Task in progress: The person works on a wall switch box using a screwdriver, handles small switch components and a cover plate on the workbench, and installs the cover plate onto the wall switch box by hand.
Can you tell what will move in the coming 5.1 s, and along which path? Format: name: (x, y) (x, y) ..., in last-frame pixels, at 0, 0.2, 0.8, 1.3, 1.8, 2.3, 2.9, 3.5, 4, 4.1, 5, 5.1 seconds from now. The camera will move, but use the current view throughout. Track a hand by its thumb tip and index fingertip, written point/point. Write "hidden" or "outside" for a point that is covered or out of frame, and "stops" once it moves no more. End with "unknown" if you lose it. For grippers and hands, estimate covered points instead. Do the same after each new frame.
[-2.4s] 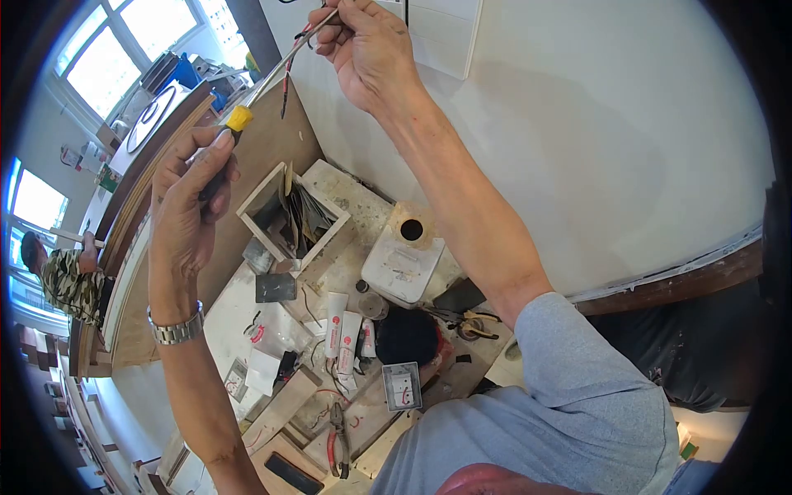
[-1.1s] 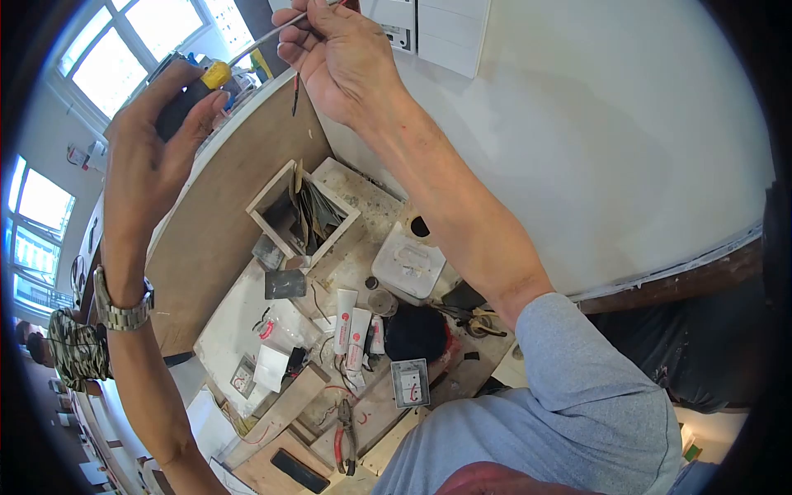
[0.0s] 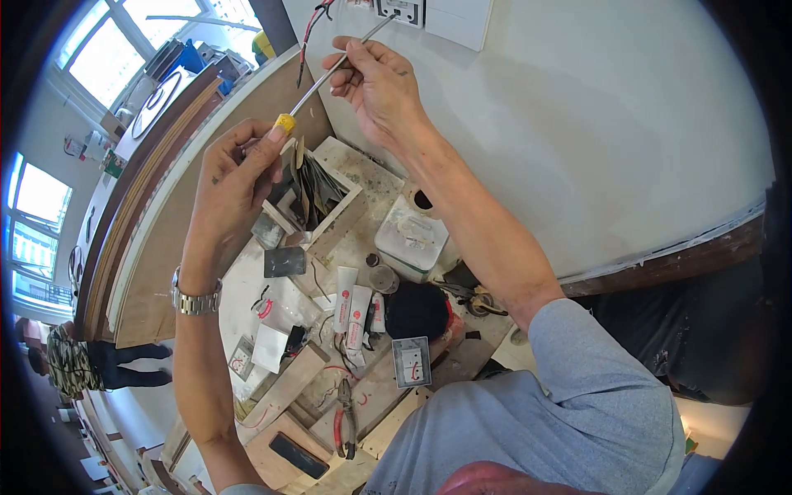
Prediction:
screwdriver with yellow and black handle: (285, 123) (292, 120) (293, 121) (283, 110) (297, 115) (291, 115) (277, 191) (324, 366) (328, 384) (334, 396) (368, 422) (367, 422)
left hand: (280, 130)/(288, 137) (286, 124)/(294, 133) (283, 122)/(299, 131) (271, 114)/(291, 126) (290, 117)/(294, 123) (299, 124)/(281, 124) (280, 207)/(279, 193) (325, 374)/(322, 361) (334, 393)/(328, 382) (338, 404)/(330, 395) (373, 428)/(359, 417) (372, 428)/(360, 417)
right hand: (357, 41)/(336, 46) (361, 38)/(339, 43) (363, 39)/(343, 46) (359, 37)/(343, 39) (365, 38)/(347, 44) (358, 38)/(335, 47) (403, 92)/(402, 83) outside (429, 86)/(408, 79) (445, 207)/(429, 207) (420, 383)/(405, 378) (425, 372)/(416, 363)

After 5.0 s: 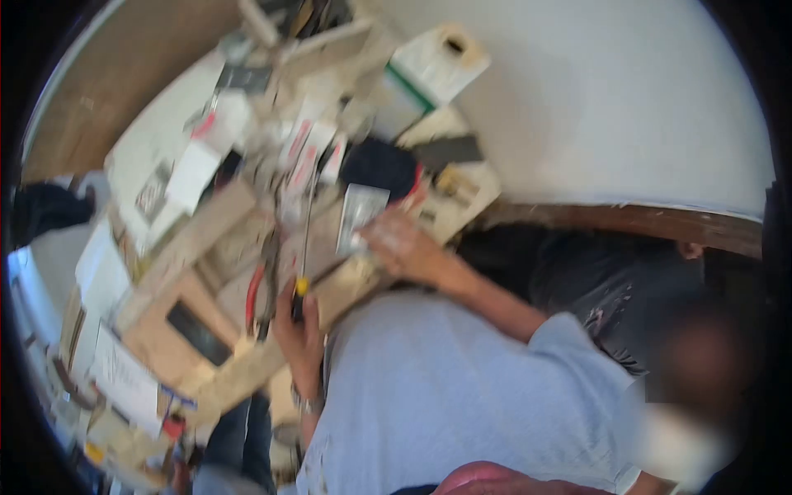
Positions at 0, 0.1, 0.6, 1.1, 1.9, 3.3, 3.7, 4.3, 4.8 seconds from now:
screwdriver with yellow and black handle: (302, 286) (302, 286) (276, 277) (288, 274) (285, 265) (248, 331) (254, 320) stops
pair of white tubes with red labels: (304, 147) (304, 147) (304, 147) (304, 147) (304, 147) (304, 147) (286, 161) (319, 163) (319, 163)
left hand: (308, 295)/(291, 278) (308, 295)/(292, 278) (280, 290)/(275, 277) (288, 281)/(291, 273) (282, 276)/(279, 262) (265, 346)/(241, 340) (279, 346)/(253, 340) (277, 342)/(248, 338) (278, 346)/(250, 345)
right hand: (377, 245)/(362, 233) (387, 231)/(380, 216) (442, 211)/(454, 186) (446, 200)/(446, 178) (452, 203)/(453, 175) (306, 193)/(286, 186) (289, 159)/(272, 147) (335, 180)/(325, 180) (297, 198)/(281, 203)

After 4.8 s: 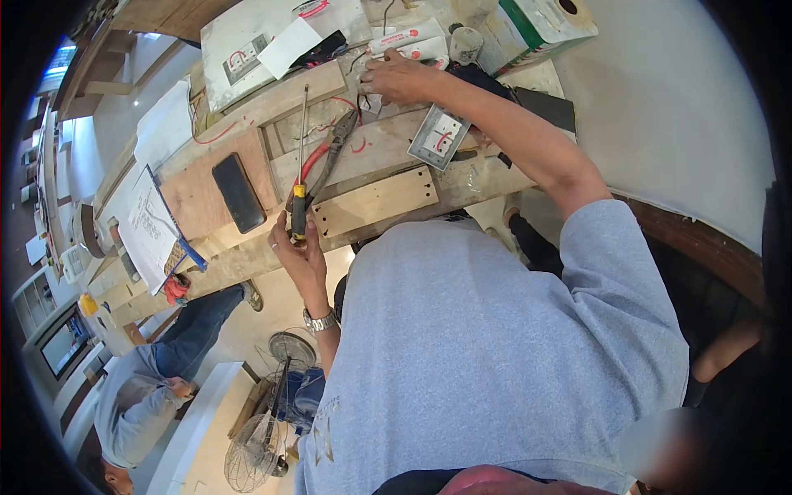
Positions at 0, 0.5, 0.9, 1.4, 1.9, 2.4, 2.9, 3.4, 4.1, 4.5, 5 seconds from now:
small white switch cover plate: (370, 99) (369, 76) (394, 60) (402, 121) (323, 234) (318, 229) (318, 222) (327, 234) (354, 243) (355, 234) (408, 209)
small white switch cover plate: hidden hidden hidden hidden hidden (391, 23) (398, 22) (415, 53) (451, 71) (455, 128) (458, 136)
left hand: (312, 222)/(284, 213) (292, 239)/(268, 232) (333, 178)/(315, 158) (386, 116)/(382, 98) (317, 229)/(319, 221) (310, 224)/(315, 222) (308, 217)/(312, 215) (316, 225)/(321, 220) (347, 225)/(351, 218) (355, 192)/(353, 198) (433, 140)/(440, 129)
right hand: (386, 95)/(368, 95) (382, 81)/(369, 55) (415, 74)/(396, 49) (429, 112)/(416, 97) (439, 92)/(428, 86) (388, 37)/(394, 29) (402, 31)/(413, 17) (439, 59)/(442, 43) (444, 103)/(483, 97) (458, 151)/(487, 152) (471, 160)/(504, 90)

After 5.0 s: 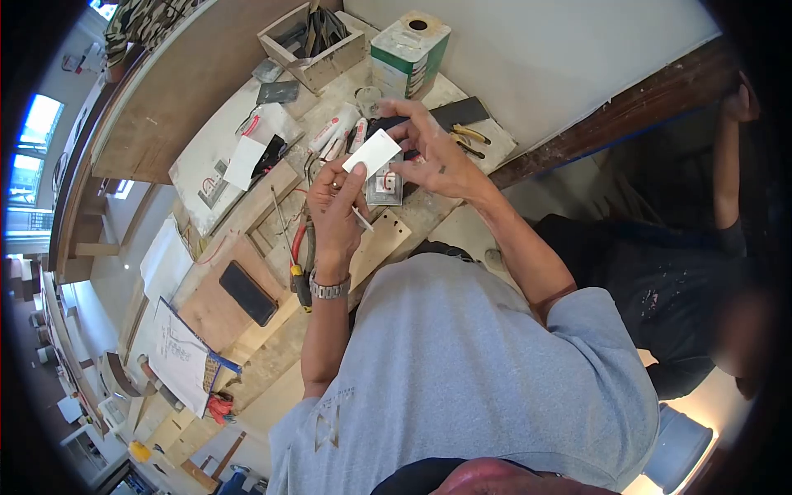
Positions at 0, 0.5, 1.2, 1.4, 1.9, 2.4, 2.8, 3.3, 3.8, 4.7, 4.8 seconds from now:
small white switch cover plate: (361, 218) (366, 213) (374, 213) (377, 211) (370, 196) (374, 179) (384, 163) (401, 139) (411, 55) outside outside
small white switch cover plate: (372, 155) (377, 153) (386, 158) (386, 157) (380, 148) (377, 118) (382, 107) (394, 88) (417, 7) outside outside
left hand: (359, 167)/(363, 160) (360, 163)/(368, 162) (371, 166)/(390, 166) (372, 162)/(393, 162) (361, 145)/(365, 146) (366, 129)/(370, 125) (372, 111)/(385, 97) (389, 95)/(398, 85) (412, 9)/(406, 12) outside outside
right hand: (393, 167)/(383, 108) (404, 137)/(392, 130) (403, 134)/(392, 133) (405, 133)/(394, 131) (401, 136)/(395, 134) (409, 123)/(406, 110) (417, 137)/(412, 109) (430, 116)/(430, 87) (442, 16)/outside (621, 62)/(622, 53) (623, 69)/(624, 59)

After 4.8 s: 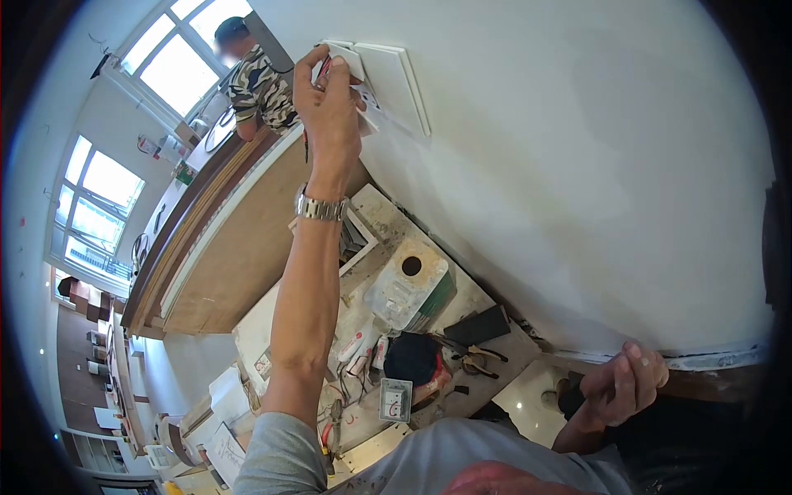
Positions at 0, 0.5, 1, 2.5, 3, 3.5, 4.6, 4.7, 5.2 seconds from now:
small white switch cover plate: (366, 123) (347, 132) (335, 121) hidden hidden hidden (329, 459) (329, 452) (311, 413)
left hand: (345, 56)/(329, 51) (366, 70)/(328, 52) (369, 71)/(328, 50) unknown
right hand: (628, 360)/(625, 361) (621, 380)/(622, 376) (614, 387)/(617, 382) unknown

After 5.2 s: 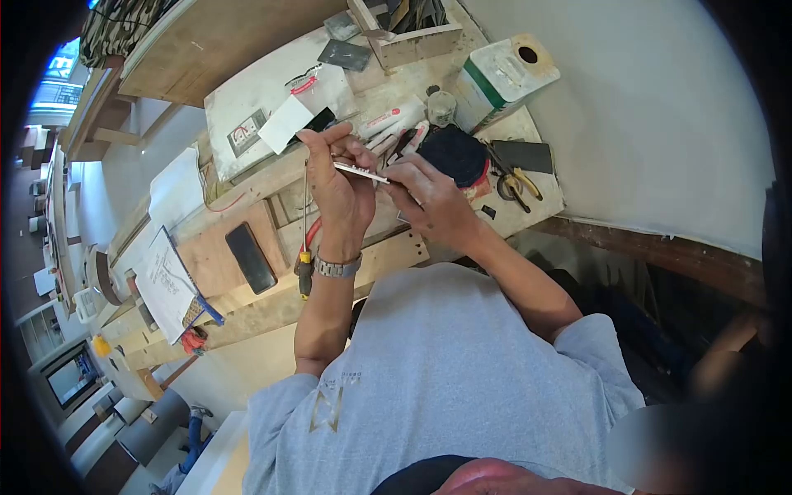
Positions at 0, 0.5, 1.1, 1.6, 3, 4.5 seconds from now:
small white switch cover plate: (361, 172) (378, 189) (458, 111) (571, 29) outside outside
left hand: (305, 139)/(341, 131) (359, 192)/(359, 153) (489, 150)/(429, 74) (582, 60)/outside unknown
right hand: (390, 189)/(389, 173) (413, 202)/(404, 180) (482, 148)/(490, 121) (596, 97)/(615, 79) (649, 176)/(657, 170) (648, 178)/(654, 169)

